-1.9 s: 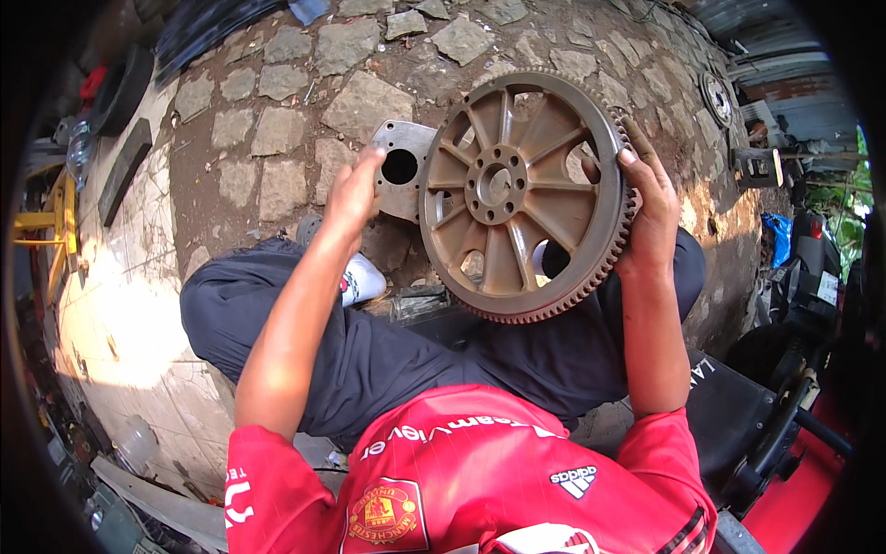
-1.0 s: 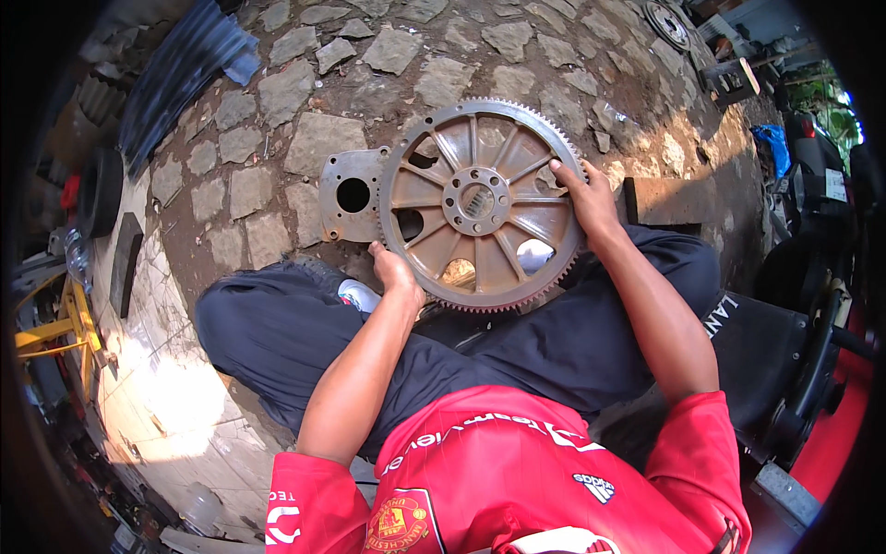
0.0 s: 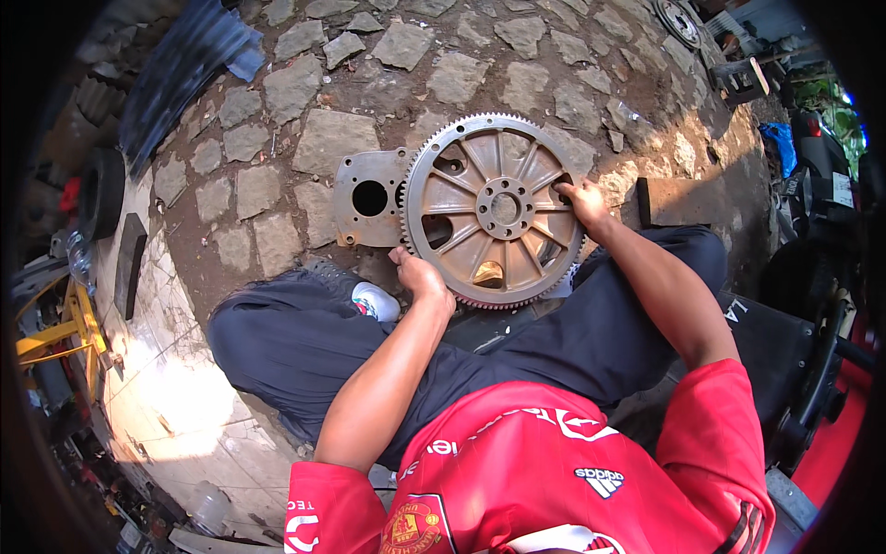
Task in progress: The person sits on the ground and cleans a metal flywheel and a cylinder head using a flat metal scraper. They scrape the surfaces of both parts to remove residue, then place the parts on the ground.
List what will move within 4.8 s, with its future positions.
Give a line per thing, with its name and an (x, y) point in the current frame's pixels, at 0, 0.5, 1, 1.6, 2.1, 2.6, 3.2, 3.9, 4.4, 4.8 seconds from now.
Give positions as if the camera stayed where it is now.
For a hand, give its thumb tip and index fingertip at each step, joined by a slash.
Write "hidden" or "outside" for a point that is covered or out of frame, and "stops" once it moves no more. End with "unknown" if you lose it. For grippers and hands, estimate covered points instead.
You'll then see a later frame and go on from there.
toothed metal flywheel: (496, 209) (500, 210) (530, 217) (537, 208) (561, 213) (562, 165) (570, 183) (556, 211) stops
small brown sandpaper piece: hidden (408, 242) (467, 205) (479, 169) (514, 167) (500, 153) (451, 192) (512, 252) (519, 257) (508, 260)
left hand: (396, 247)/(409, 242) (406, 236)/(419, 231) (477, 206)/(467, 209) (493, 167)/(484, 172) (528, 166)/(510, 174) (514, 150)/(505, 150) (468, 193)/(466, 200) (517, 243)/(518, 246) (521, 243)/(526, 239) (508, 241)/(516, 244)
right hand: (554, 184)/(558, 181) (555, 192)/(554, 192) (576, 223)/(563, 230) (579, 224)/(564, 230) (590, 211)/(578, 222) (574, 157)/(589, 134) (611, 146)/(630, 163) (617, 216)/(608, 241) (614, 224)/(610, 250) (608, 210)/(607, 239)

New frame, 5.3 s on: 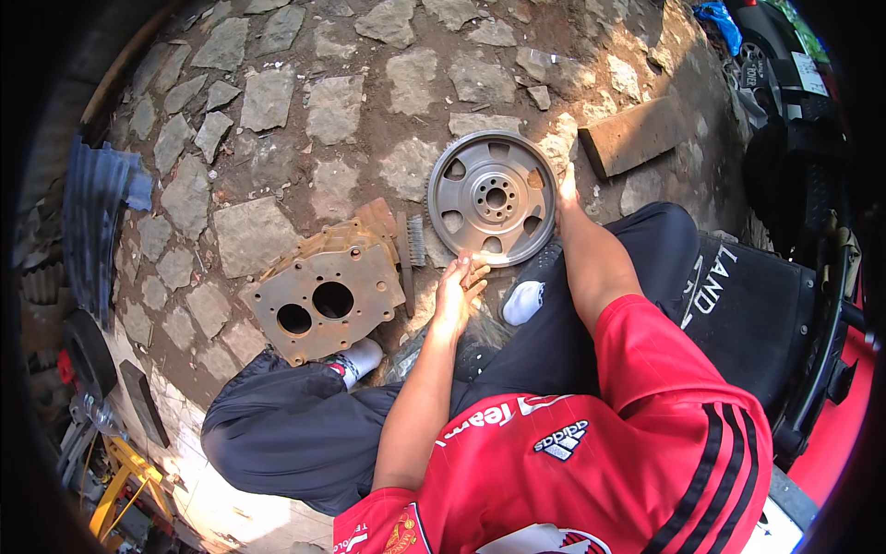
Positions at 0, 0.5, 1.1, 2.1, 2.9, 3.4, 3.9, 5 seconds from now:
wooden-handled wire brush: (410, 259) (410, 259) (410, 259) (410, 259) (422, 221) (376, 218) (313, 311) (368, 333)
small brown sandpaper piece: (467, 259) (461, 235) (400, 290) hidden hidden hidden hidden hidden
left hand: (463, 256)/(472, 254) (469, 248)/(463, 245) (405, 286)/(401, 276) (422, 310)/(405, 296) (417, 307)/(429, 291) (305, 370)/(302, 356) (289, 344)/(290, 331) (288, 347)/(284, 335)
right hand: (559, 164)/(556, 187) (440, 160)/(441, 154) (468, 257)/(453, 248) (435, 257)/(423, 259) (412, 233)/(431, 228) (400, 211)/(416, 213) (375, 303)/(336, 283) (430, 332)/(390, 321)

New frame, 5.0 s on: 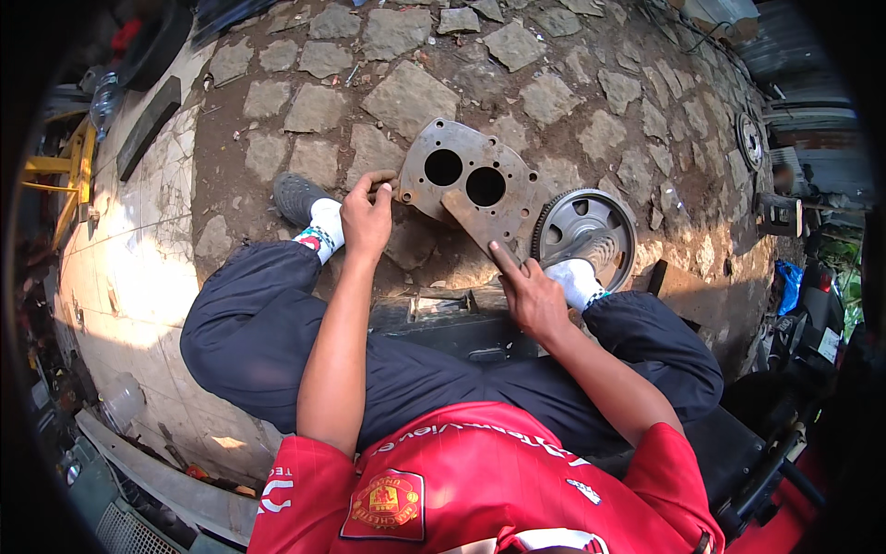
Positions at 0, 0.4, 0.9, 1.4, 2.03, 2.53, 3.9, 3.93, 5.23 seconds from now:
wooden-handled wire brush: (480, 233) (455, 199) (440, 160) (483, 127) (498, 155) (462, 145) (455, 205) (446, 193) (419, 158)
left hand: (385, 186)/(388, 175) (349, 203)/(348, 189) (360, 197)/(363, 187) (379, 196)/(384, 188) (372, 193)/(378, 184) (378, 195)/(383, 187) (391, 199)/(393, 189) (391, 198)/(393, 188) (396, 191)/(393, 183)
right hand: (505, 281)/(494, 243) (478, 255)/(474, 209) (449, 211)/(455, 161) (482, 168)/(495, 123) (499, 208)/(519, 162) (471, 204)/(486, 155) (466, 264)/(468, 215) (460, 251)/(461, 201) (448, 216)/(434, 165)

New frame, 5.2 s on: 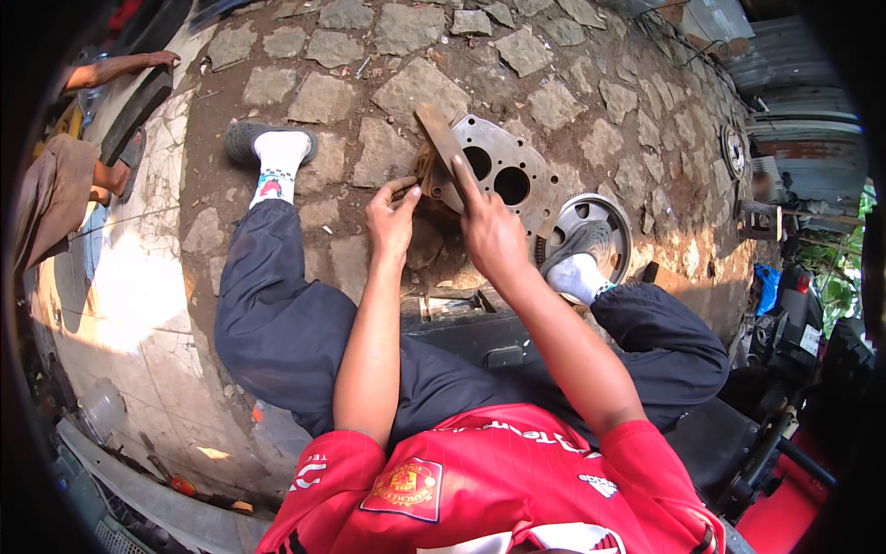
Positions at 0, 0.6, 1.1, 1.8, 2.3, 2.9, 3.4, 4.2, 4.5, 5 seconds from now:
wooden-handled wire brush: (447, 155) (481, 177) (503, 205) (498, 169) (515, 173) (558, 179) (566, 176) (565, 229) (571, 215) (559, 238)
left hand: (417, 188)/(412, 179) (417, 184)/(414, 178) (407, 182)/(409, 177) (408, 184)/(414, 178) (409, 188)/(414, 180) (409, 190)/(414, 183) (413, 187)/(420, 179) (423, 197)/(432, 192) (429, 199)/(438, 194) (411, 195)/(418, 188)
right hand: (472, 215)/(465, 162) (491, 244)/(498, 194) (503, 261)/(519, 213) (495, 234)/(515, 186) (506, 230)/(532, 187) (539, 227)/(571, 190) (540, 220)/(573, 190) (547, 261)/(583, 231) (549, 253)/(586, 222) (543, 282)/(579, 243)

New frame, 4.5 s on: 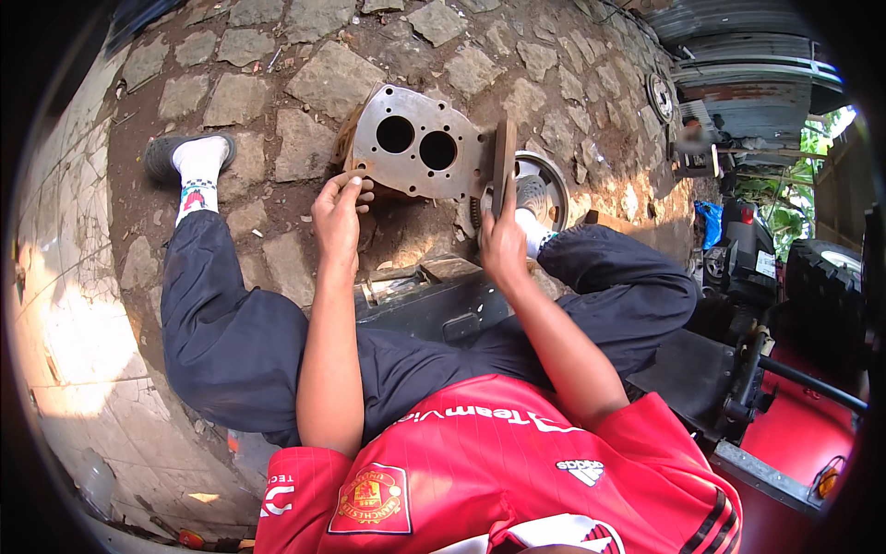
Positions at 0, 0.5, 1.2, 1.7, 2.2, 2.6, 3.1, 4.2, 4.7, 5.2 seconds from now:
wooden-handled wire brush: (503, 172) (494, 196) (498, 183) (497, 173) (483, 206) (492, 225) (479, 197) (485, 213) (490, 199) (477, 166)
left hand: (354, 178)/(362, 172) (334, 177)/(341, 169) (385, 158)/(386, 150) (381, 161)/(384, 154) (373, 163)/(374, 156) (377, 162)/(380, 155) (371, 152)/(374, 144) (363, 146)/(369, 140) (351, 143)/(358, 136) (332, 142)/(338, 133)
right hand: (485, 214)/(519, 177) (484, 244)/(515, 198) (484, 244)/(512, 195) (488, 234)/(511, 187) (482, 258)/(501, 209) (486, 274)/(509, 226) (479, 257)/(496, 206) (472, 260)/(503, 216) (478, 251)/(506, 207) (486, 223)/(492, 179)

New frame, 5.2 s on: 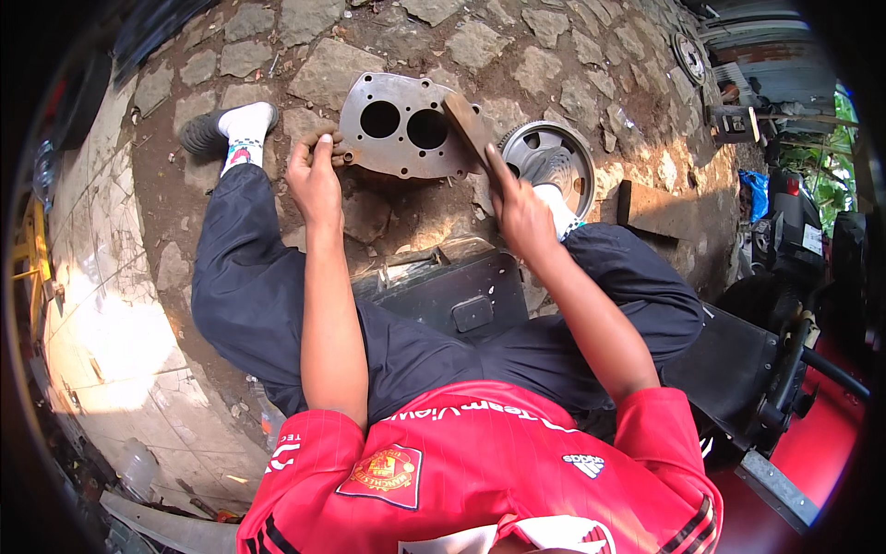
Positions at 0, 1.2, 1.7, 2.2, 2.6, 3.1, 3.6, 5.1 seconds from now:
wooden-handled wire brush: (478, 141) (395, 187) (462, 116) (487, 118) (433, 149) (456, 111) (470, 122) (490, 125)
left hand: (322, 137)/(328, 127) (301, 205)/(303, 196) (308, 204)/(310, 194) (325, 200)/(327, 192) (331, 199)/(334, 189) (344, 198)/(347, 188) (355, 181)/(359, 174) (364, 168)/(370, 163)
right hand: (495, 200)/(493, 152) (443, 216)/(421, 177) (472, 176)/(463, 134) (490, 180)/(485, 136) (470, 188)/(462, 141) (471, 170)/(473, 119) (476, 182)/(489, 130) (478, 175)/(509, 135)

